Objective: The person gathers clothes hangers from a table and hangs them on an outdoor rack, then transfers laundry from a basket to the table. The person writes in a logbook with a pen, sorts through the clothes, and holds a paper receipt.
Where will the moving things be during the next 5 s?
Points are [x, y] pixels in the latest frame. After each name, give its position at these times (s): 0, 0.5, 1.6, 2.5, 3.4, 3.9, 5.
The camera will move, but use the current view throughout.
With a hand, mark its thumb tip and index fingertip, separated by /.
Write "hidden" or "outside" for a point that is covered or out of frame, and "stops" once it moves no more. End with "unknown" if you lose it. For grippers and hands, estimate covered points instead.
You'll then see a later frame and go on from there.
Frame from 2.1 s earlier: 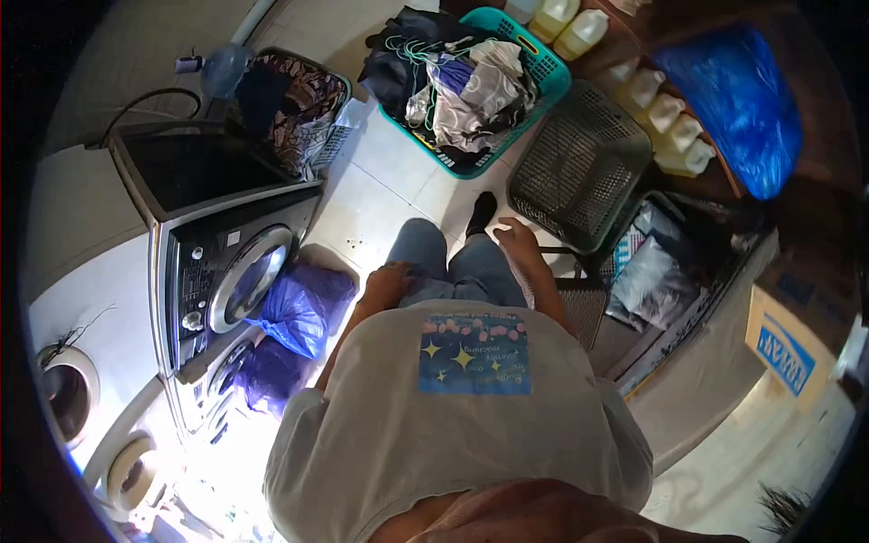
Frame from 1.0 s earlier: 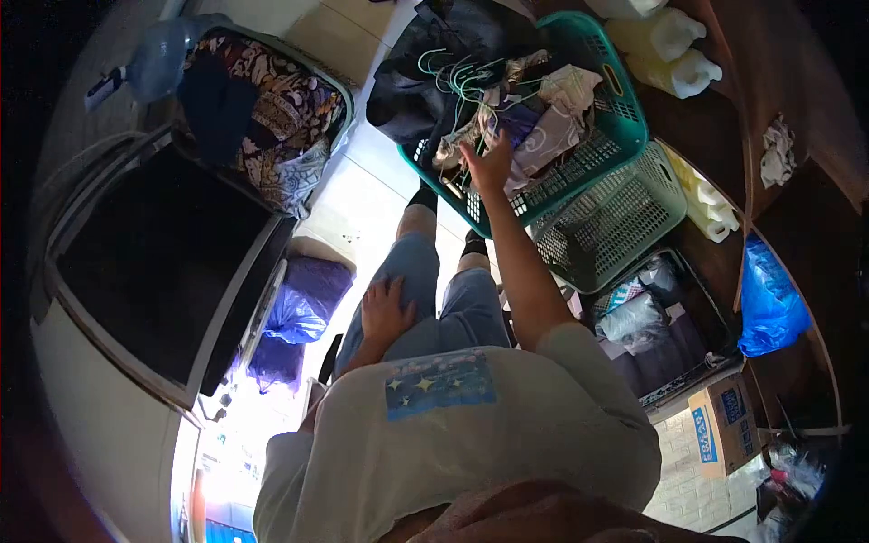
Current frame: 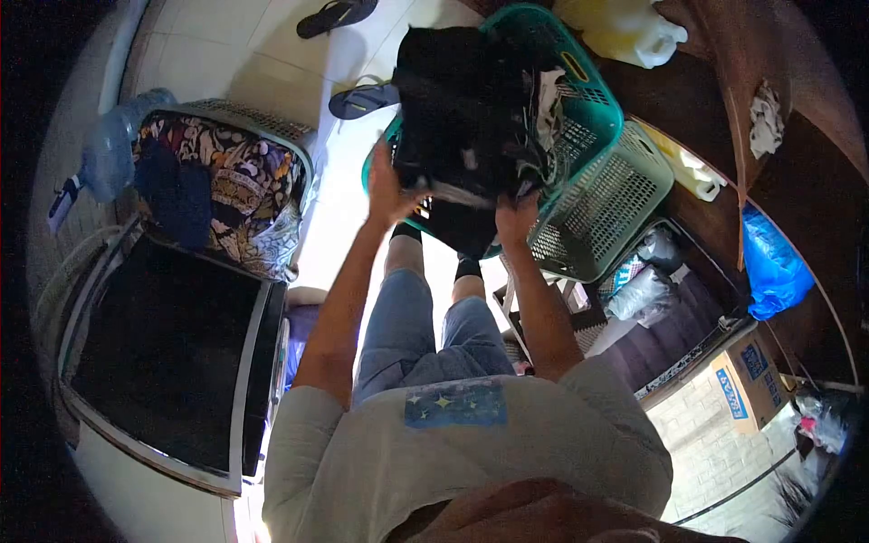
bundle of black and pale clothes on green hangers: [468, 122] [526, 215] [625, 427] [586, 455] [591, 379] [608, 425] hidden
left hand: [433, 197]/[380, 141] [545, 359]/[573, 309] [620, 493]/[655, 481] [622, 484]/[621, 471] [619, 413]/[623, 407] [534, 375]/[530, 362] [474, 237]/[459, 225]
right hand: [502, 191]/[511, 188] [577, 320]/[598, 310] [619, 513]/[631, 510] [629, 512]/[630, 511] [648, 404]/[653, 404] [659, 427]/[664, 436] [488, 342]/[500, 308]

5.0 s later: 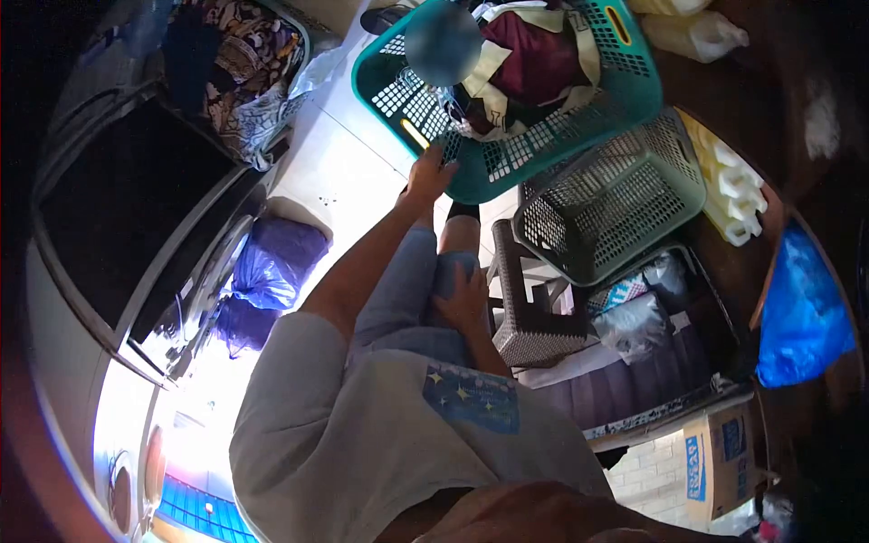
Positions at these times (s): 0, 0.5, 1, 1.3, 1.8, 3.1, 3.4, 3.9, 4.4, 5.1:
bundle of clothes on hangers with maroon and green jacket: [513, 68] [511, 67] [513, 67] [518, 63] [531, 61] outside outside [493, 531] [513, 507] [538, 441]
left hand: [455, 165]/[443, 149] [459, 89]/[439, 73] [455, 90]/[445, 79] [475, 82]/[459, 79] [495, 103]/[475, 91] unknown
right hand: [436, 297]/[462, 262] [454, 283]/[475, 247] [452, 285]/[472, 246] [447, 285]/[469, 247] [455, 279]/[479, 256] [492, 323]/[509, 312] [487, 409]/[508, 399] [457, 489]/[479, 480] [444, 529]/[444, 530] [516, 483]/[509, 490]

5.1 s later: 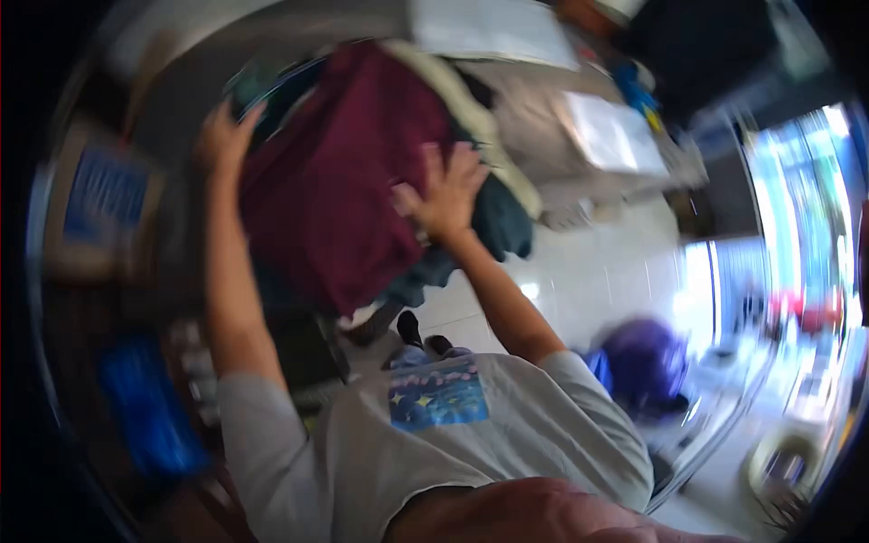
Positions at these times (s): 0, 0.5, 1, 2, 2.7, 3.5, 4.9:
bundle of clothes on hangers with maroon and green jacket: [373, 176] [372, 167] [380, 160] [380, 160] [380, 160] hidden hidden
left hand: [255, 112]/[228, 109] [403, 456]/[394, 450] [456, 505]/[453, 504] [482, 540]/[481, 537] outside outside outside
right hand: [402, 189]/[436, 146] [402, 180]/[428, 147] [344, 436]/[332, 432] outside outside outside [194, 525]/[193, 520]

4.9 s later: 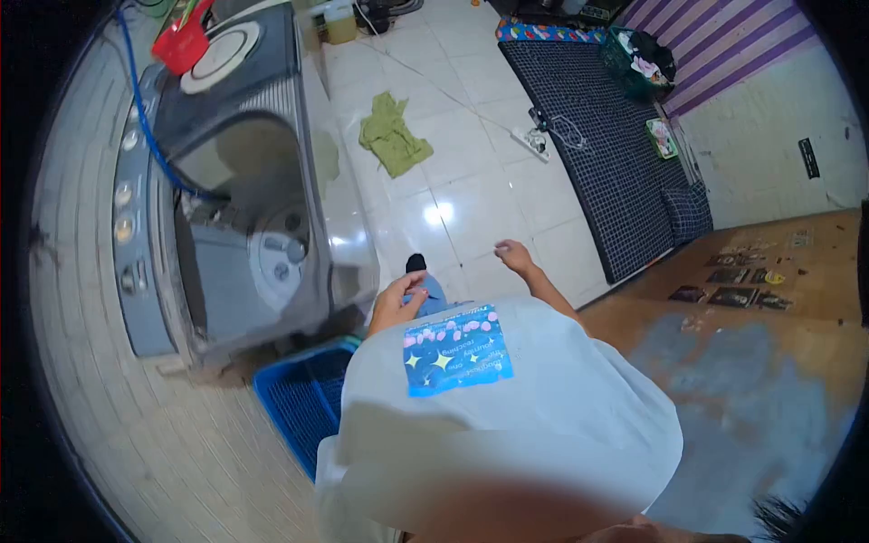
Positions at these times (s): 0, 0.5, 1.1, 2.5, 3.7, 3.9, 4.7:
left hand: [424, 294]/[422, 276] [413, 107]/[410, 105] outside outside [496, 32]/[490, 45] [489, 74]/[487, 90] [507, 380]/[509, 391]
right hand: [494, 253]/[495, 249] [538, 217]/[541, 223] outside outside [424, 38]/[422, 39] [401, 77]/[399, 79] [405, 357]/[404, 356]

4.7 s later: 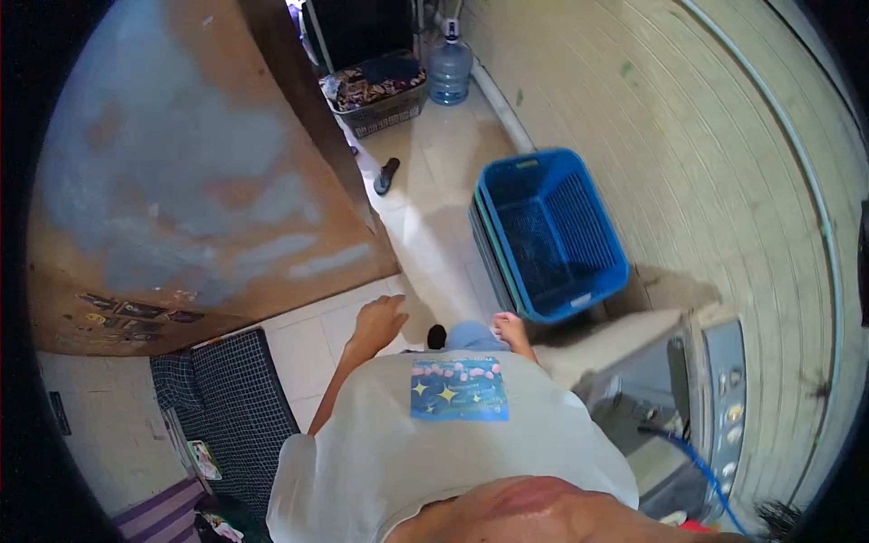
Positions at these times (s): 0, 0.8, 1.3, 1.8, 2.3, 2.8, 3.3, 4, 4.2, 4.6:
left hand: [406, 316]/[403, 300] [387, 94]/[386, 92] [332, 65]/[330, 65] [294, 44]/[291, 45] [283, 28]/[282, 29] [237, 49]/[238, 50] [219, 50]/[219, 51] [196, 49]/[196, 49] [188, 44]/[188, 44] [183, 41]/[178, 42]
right hand: [493, 318]/[493, 317] [410, 85]/[409, 86] [378, 78]/[379, 80] [341, 59]/[343, 62] [333, 56]/[332, 58] [267, 57]/[269, 60] [290, 61]/[295, 62] [228, 39]/[229, 41] [231, 36]/[233, 37] [246, 25]/[247, 26]

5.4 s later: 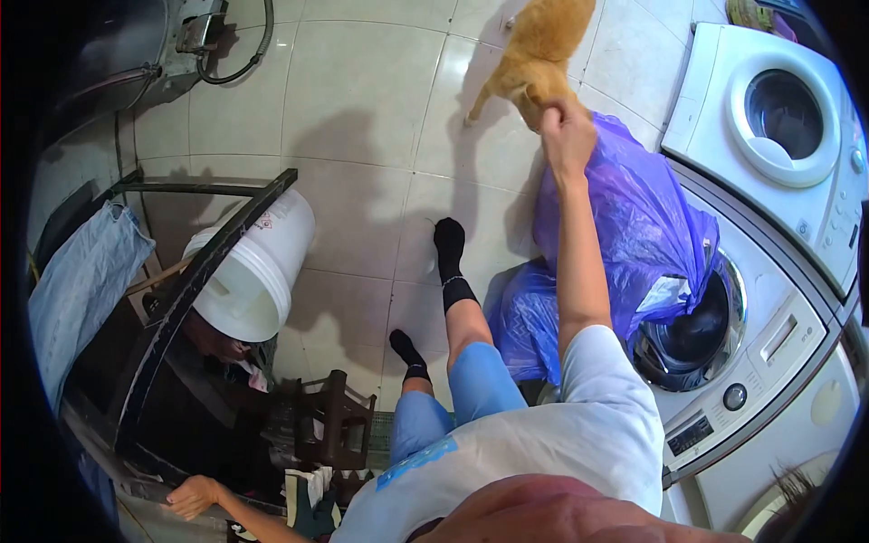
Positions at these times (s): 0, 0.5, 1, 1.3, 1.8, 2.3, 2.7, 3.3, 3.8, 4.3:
large open logbook: [172, 481] [172, 481] [172, 481] [172, 481] [172, 481] [172, 481] [172, 481] [166, 482] [177, 504] [178, 491]
left hand: [166, 495]/[164, 498] [168, 495]/[165, 500] [165, 495]/[149, 502] [194, 522]/[173, 531] outside outside [242, 532]/[236, 529] [194, 487]/[196, 476] [226, 513]/[222, 500] [229, 499]/[232, 490]
right hand: [542, 114]/[545, 97] [530, 84]/[551, 69] [454, 230]/[454, 220] [348, 415]/[340, 398] outside unknown

